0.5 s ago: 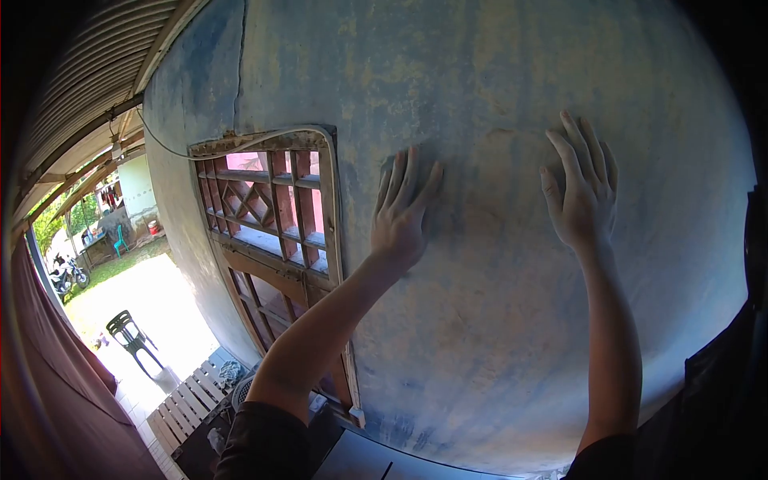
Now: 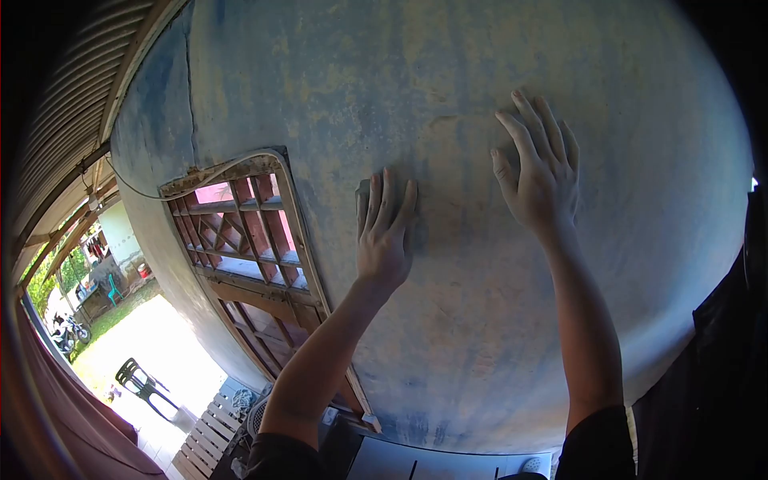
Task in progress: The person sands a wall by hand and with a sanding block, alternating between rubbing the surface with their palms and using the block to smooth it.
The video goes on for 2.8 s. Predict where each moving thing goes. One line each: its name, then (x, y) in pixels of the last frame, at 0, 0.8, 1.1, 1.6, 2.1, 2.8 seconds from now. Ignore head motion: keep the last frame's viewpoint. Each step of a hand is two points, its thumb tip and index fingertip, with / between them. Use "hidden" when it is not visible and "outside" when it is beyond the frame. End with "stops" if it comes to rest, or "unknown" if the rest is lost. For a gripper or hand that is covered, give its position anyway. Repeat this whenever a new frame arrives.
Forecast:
dark grey sanding block: (383, 199) (383, 179) (373, 138) (394, 163) (384, 155) (422, 289)
left hand: (407, 213)/(414, 180) (409, 190)/(413, 156) (401, 149)/(397, 115) (418, 176)/(420, 139) (411, 165)/(410, 129) (446, 297)/(454, 274)
right hand: (505, 148)/(506, 113) (504, 170)/(511, 136) (504, 171)/(512, 138) (504, 186)/(514, 154) (505, 206)/(515, 174) (506, 228)/(521, 197)

